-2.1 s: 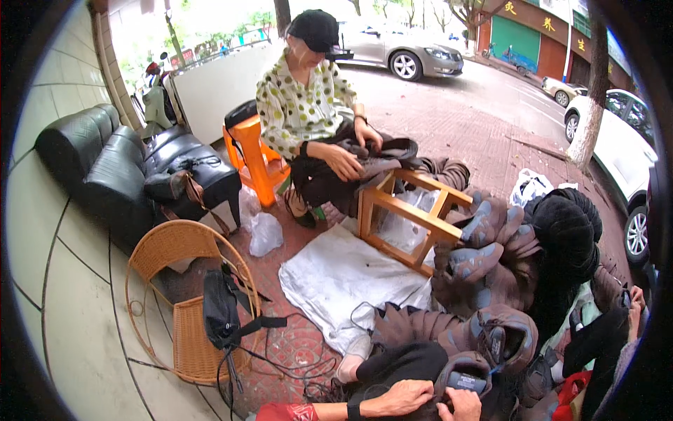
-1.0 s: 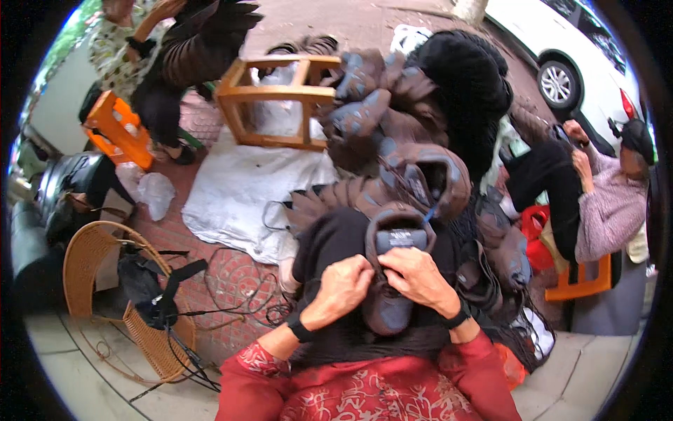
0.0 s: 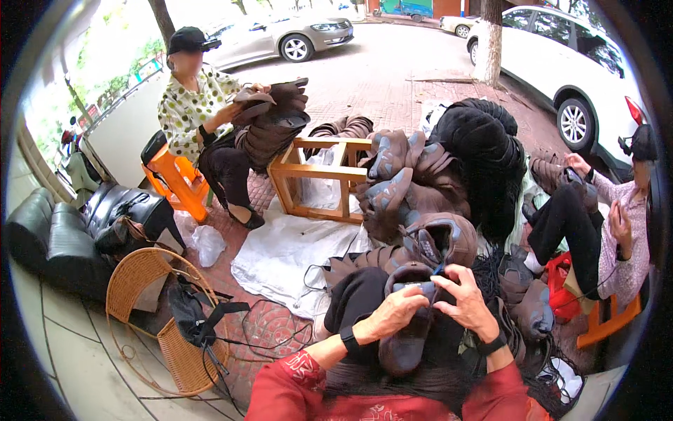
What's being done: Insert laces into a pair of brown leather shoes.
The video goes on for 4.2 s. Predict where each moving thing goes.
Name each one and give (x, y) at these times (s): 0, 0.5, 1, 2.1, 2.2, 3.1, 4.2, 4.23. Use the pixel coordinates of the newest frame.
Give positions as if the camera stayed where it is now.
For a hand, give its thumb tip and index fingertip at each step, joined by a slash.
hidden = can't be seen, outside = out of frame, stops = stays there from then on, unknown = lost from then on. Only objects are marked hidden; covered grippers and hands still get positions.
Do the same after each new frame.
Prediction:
left hand: (417, 306)/(426, 302) (422, 313)/(423, 307) (396, 301)/(396, 296) (414, 284)/(410, 281) (414, 284)/(412, 286) (423, 281)/(420, 288) (407, 295)/(409, 289) (407, 298)/(409, 293)
right hand: (437, 307)/(437, 282) (430, 314)/(431, 291) (407, 308)/(407, 299) (420, 306)/(423, 303) (418, 307)/(422, 304) (408, 302)/(410, 299) (407, 318)/(416, 317) (408, 318)/(416, 317)

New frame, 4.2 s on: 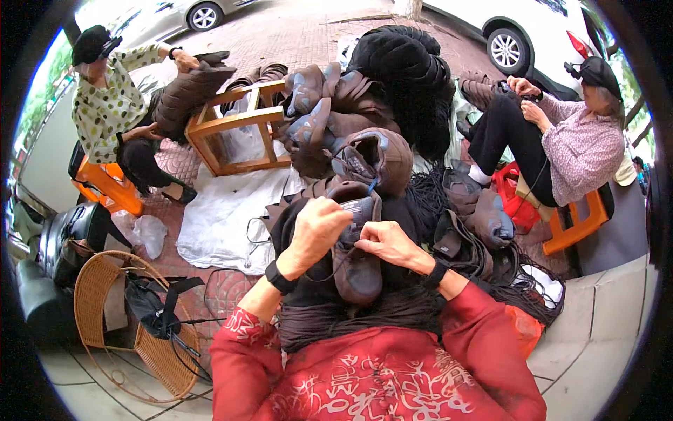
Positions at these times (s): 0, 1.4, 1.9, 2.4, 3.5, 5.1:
dark brown shoelace: (351, 244) (356, 241) (370, 236) (353, 236) (348, 239) (353, 241)
left hand: (349, 223)/(349, 216) (345, 229)/(345, 220) (349, 238)/(357, 231) (277, 230)/(284, 230) (280, 230)/(276, 219) (318, 243)/(316, 240)
right hand: (357, 245)/(365, 243) (367, 223)/(372, 220) (388, 198)/(395, 194) (411, 222)/(410, 199) (376, 226)/(374, 214) (377, 222)/(381, 222)

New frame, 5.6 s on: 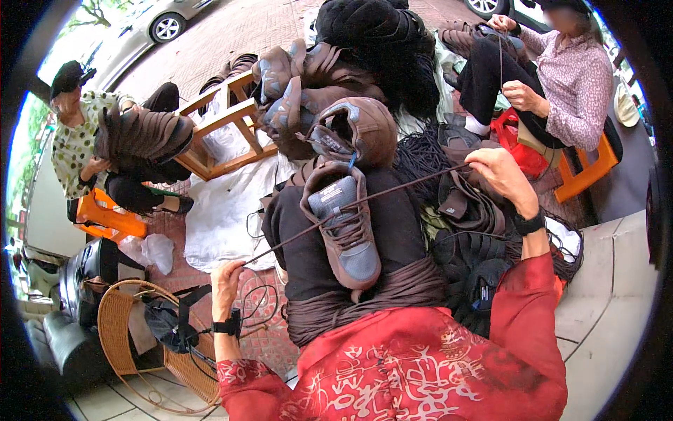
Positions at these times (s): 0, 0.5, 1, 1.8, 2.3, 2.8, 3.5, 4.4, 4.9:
dark brown shoelace: (343, 219) (341, 222) (345, 225) (347, 228) (348, 229) (335, 231) (344, 232) (350, 219) (346, 226)
left hand: (240, 268)/(242, 262) (238, 216)/(239, 212) (299, 191)/(306, 187) (345, 190)/(349, 189) (348, 192)/(353, 188) (292, 212)/(295, 207) (317, 223)/(319, 225) (319, 220)/(317, 218) (309, 217)/(310, 218)
right hand: (469, 168)/(467, 164) (433, 203)/(432, 193) (374, 202)/(373, 201) (368, 196)/(371, 195) (368, 197)/(369, 194) (335, 215)/(329, 204) (333, 218)/(329, 205) (395, 132)/(403, 132) (342, 192)/(338, 185)

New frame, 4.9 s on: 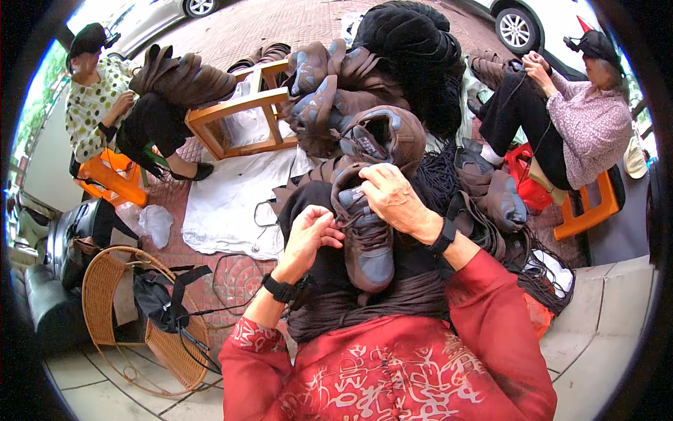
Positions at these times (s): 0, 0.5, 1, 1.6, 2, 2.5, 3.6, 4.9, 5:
dark brown shoelace: (366, 228) (365, 228) (365, 230) (364, 231) (364, 229) (367, 218) (363, 215) (363, 220) (364, 221)
left hand: (330, 213)/(330, 214) (338, 221)/(334, 220) (333, 216)/(325, 214) (331, 217)/(321, 215) (331, 222)/(323, 220) (337, 210)/(339, 198) (297, 215)/(299, 203) (305, 204)/(304, 189) (326, 206)/(323, 193)
right hand: (369, 194)/(366, 187) (368, 200)/(367, 196) (365, 204)/(360, 196) (364, 207)/(360, 199) (361, 200)/(357, 193) (383, 174)/(378, 165) (401, 202)/(399, 174) (379, 190)/(378, 176) (378, 190)/(381, 178)

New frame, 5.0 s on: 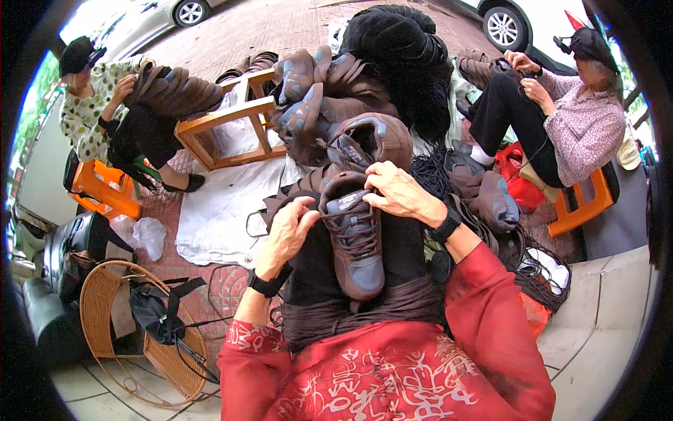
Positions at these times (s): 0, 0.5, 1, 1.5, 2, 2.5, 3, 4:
dark brown shoelace: (353, 228) (357, 222) (359, 215) (345, 218) (356, 208) (351, 210) (361, 210) (356, 221)
left hand: (315, 215)/(312, 202) (262, 211)/(273, 210) (295, 172)/(309, 169) (304, 175)/(307, 170) (340, 218)/(340, 192) (319, 210)/(349, 199) (335, 198)/(344, 184) (350, 208)/(353, 204)
right hand: (367, 198)/(369, 185) (367, 181)/(366, 179) (353, 171)/(350, 180) (308, 169)/(301, 171) (355, 116)/(349, 131) (323, 152)/(325, 143) (372, 146)/(381, 150) (353, 174)/(345, 178)

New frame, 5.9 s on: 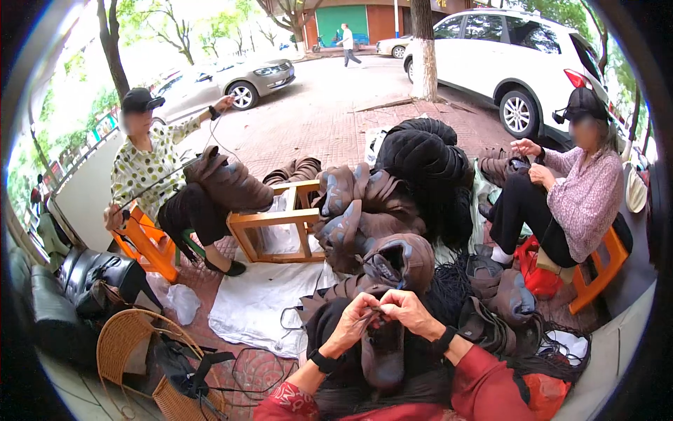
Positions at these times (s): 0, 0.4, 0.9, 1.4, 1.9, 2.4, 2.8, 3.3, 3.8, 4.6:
brown and blue shoe upper: (383, 339) (383, 342) (384, 342) (385, 340) (374, 332) (375, 332) (372, 332) (412, 295) (425, 267) (432, 276)
dark brown shoelace: (379, 321) (383, 323) (384, 322) (384, 320) (377, 325) (377, 325) (377, 325) (412, 277) hidden hidden
left hand: (380, 312)/(378, 306) (379, 313)/(380, 303) (382, 303)/(388, 299) (384, 305)/(387, 301) (367, 282)/(371, 288) (366, 291)/(369, 282) (361, 295)/(363, 292) (370, 281)/(367, 268) (368, 305)/(373, 291) (383, 320)/(374, 284)
right hand: (381, 307)/(380, 308) (389, 300)/(387, 305) (388, 296)/(386, 297) (384, 295)/(384, 295) (423, 301)/(415, 298) (403, 335)/(402, 332) (397, 328)/(395, 326) (396, 334)/(406, 305) (398, 284)/(405, 254) (406, 313)/(398, 303)

